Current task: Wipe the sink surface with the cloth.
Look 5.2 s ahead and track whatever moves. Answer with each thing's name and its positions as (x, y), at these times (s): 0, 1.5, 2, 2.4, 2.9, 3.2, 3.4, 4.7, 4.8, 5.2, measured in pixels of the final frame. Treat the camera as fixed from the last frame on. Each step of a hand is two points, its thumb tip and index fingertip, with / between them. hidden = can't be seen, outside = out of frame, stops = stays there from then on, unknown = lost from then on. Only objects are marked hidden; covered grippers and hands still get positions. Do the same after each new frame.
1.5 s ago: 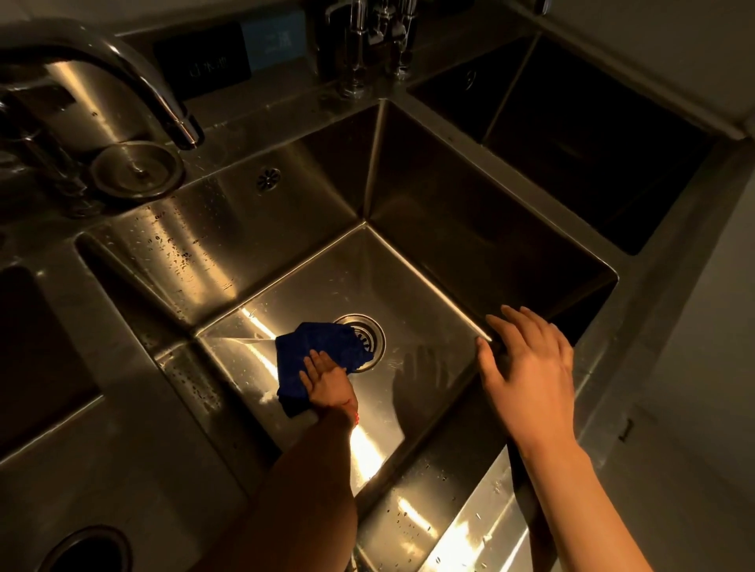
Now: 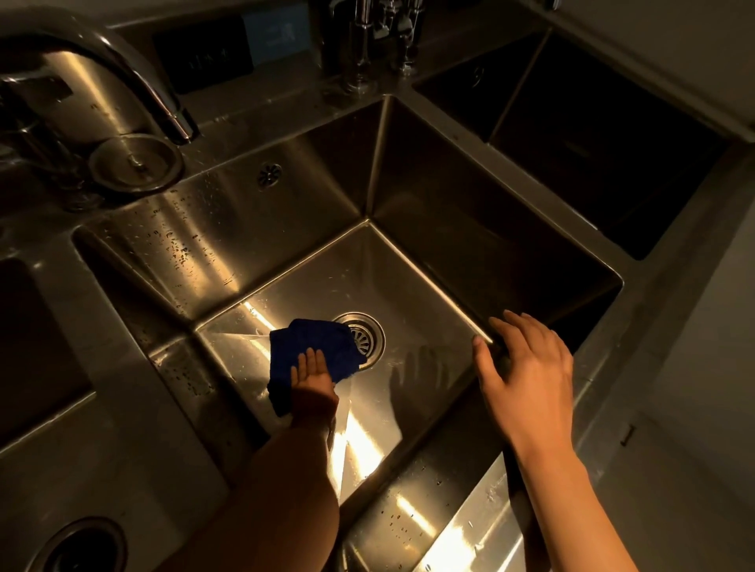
dark blue cloth: (309, 357) (354, 380) (295, 357) (285, 343) (281, 334) (282, 335) (282, 329) (283, 319) (284, 325) (292, 307)
left hand: (329, 373)/(314, 345) (354, 402)/(356, 368) (308, 373)/(296, 345) (299, 361)/(285, 328) (291, 354)/(281, 321) (290, 352)/(283, 321) (290, 347)/(284, 312) (287, 335)/(282, 306) (289, 341)/(283, 311) (295, 321)/(293, 293)

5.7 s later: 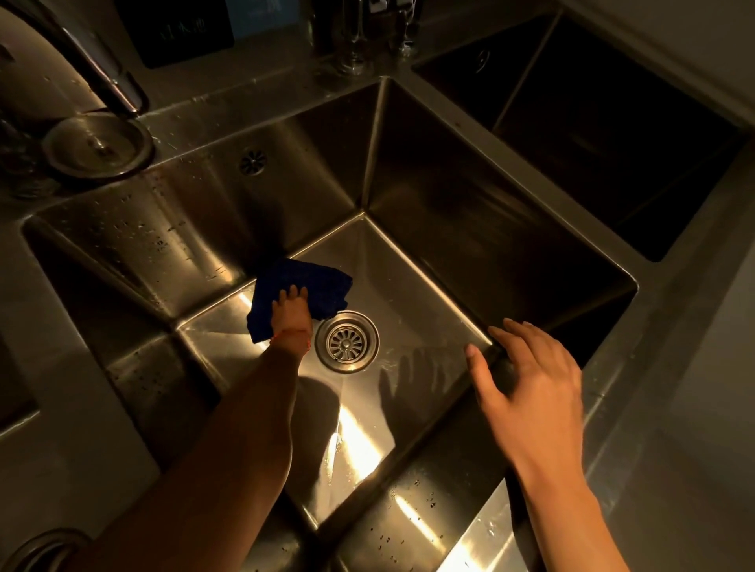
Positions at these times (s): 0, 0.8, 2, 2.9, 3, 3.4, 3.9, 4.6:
dark blue cloth: (297, 295) (358, 302) (311, 294) (389, 314) (395, 321) (398, 319) (399, 324) (403, 336)
left hand: (301, 312)/(299, 282) (357, 320)/(364, 292) (311, 311)/(314, 282) (384, 329)/(395, 306) (391, 335)/(402, 313) (391, 330)/(406, 310) (396, 340)/(405, 316) (404, 349)/(413, 325)

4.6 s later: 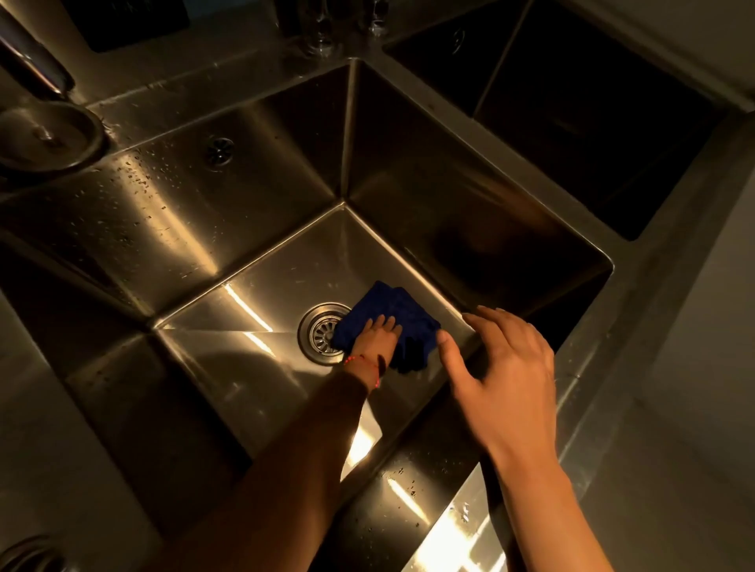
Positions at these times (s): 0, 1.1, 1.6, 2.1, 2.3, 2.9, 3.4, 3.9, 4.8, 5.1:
dark blue cloth: (387, 326) (387, 352) (384, 362) (381, 373) (372, 378) (361, 379) (353, 382) (340, 385) (287, 360) (281, 358)
left hand: (387, 339)/(396, 315) (406, 366)/(398, 338) unknown
right hand: (440, 332)/(460, 318) (444, 332)/(461, 316) (442, 331)/(460, 316) (456, 324)/(472, 307) stops

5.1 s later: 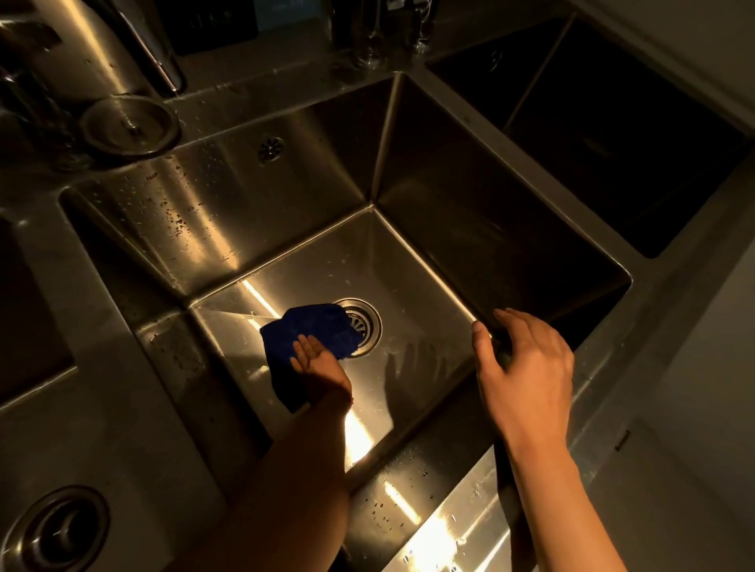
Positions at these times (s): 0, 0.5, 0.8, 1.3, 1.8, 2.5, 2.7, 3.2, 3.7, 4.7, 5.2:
dark blue cloth: (304, 346) (298, 346) (296, 325) (293, 316) (290, 317) (277, 318) (277, 311) (288, 289) (283, 300) (288, 314) (285, 316)
left hand: (323, 356)/(306, 330) (315, 355)/(300, 329) (312, 342)/(295, 310) (307, 332)/(292, 302) (302, 333)/(286, 302) (291, 333)/(274, 304) (289, 327)/(278, 305) (286, 294)/(284, 267) (291, 307)/(298, 270) (311, 332)/(305, 304) (306, 334)/(302, 306)

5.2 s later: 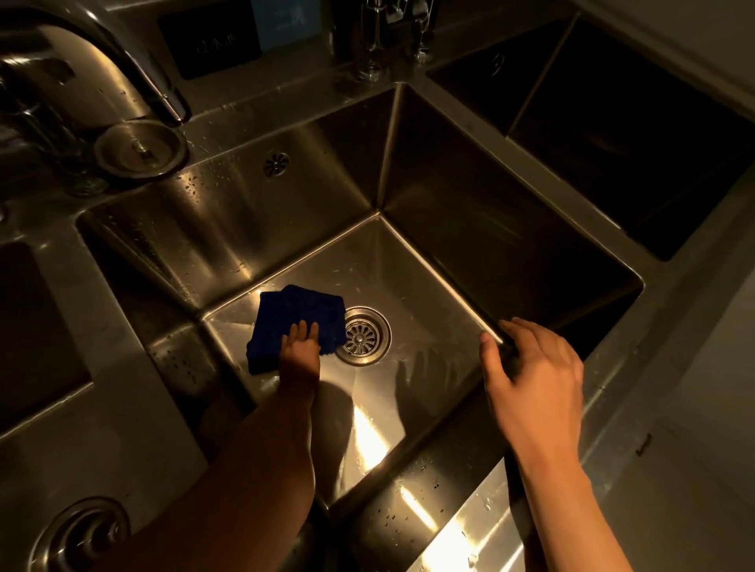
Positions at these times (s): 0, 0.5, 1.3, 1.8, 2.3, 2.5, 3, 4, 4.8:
dark blue cloth: (295, 326) (305, 302) (310, 301) (346, 283) (392, 299) (406, 312) (414, 337) (393, 369) (344, 370)
left hand: (315, 343)/(311, 315) (321, 318)/(320, 288) (328, 314)/(325, 288) (361, 300)/(363, 276) (402, 318)/(409, 295) (414, 334)/(423, 310) (420, 363)/(431, 337) (400, 404)/(404, 369) (362, 404)/(351, 374)

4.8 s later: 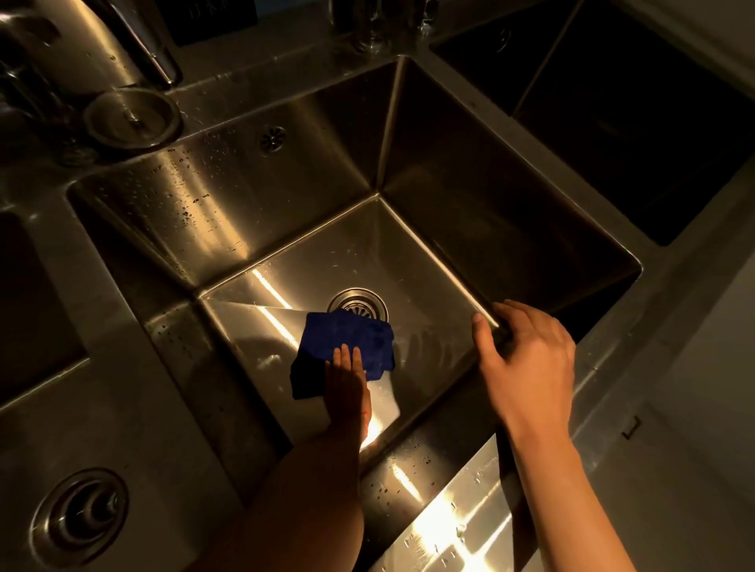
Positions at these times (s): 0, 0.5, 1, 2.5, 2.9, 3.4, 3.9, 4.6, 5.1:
dark blue cloth: (341, 350) (315, 341) (300, 331) (322, 278) (363, 274) (383, 280) (354, 271) (416, 298) (421, 304)
left hand: (358, 384)/(347, 355) (337, 351)/(322, 329) (327, 338)/(311, 315) (337, 291)/(335, 265) (376, 290)/(375, 268) (389, 294)/(391, 273) (364, 285)/(364, 263) (418, 316)/(429, 297) (426, 327)/(435, 306)

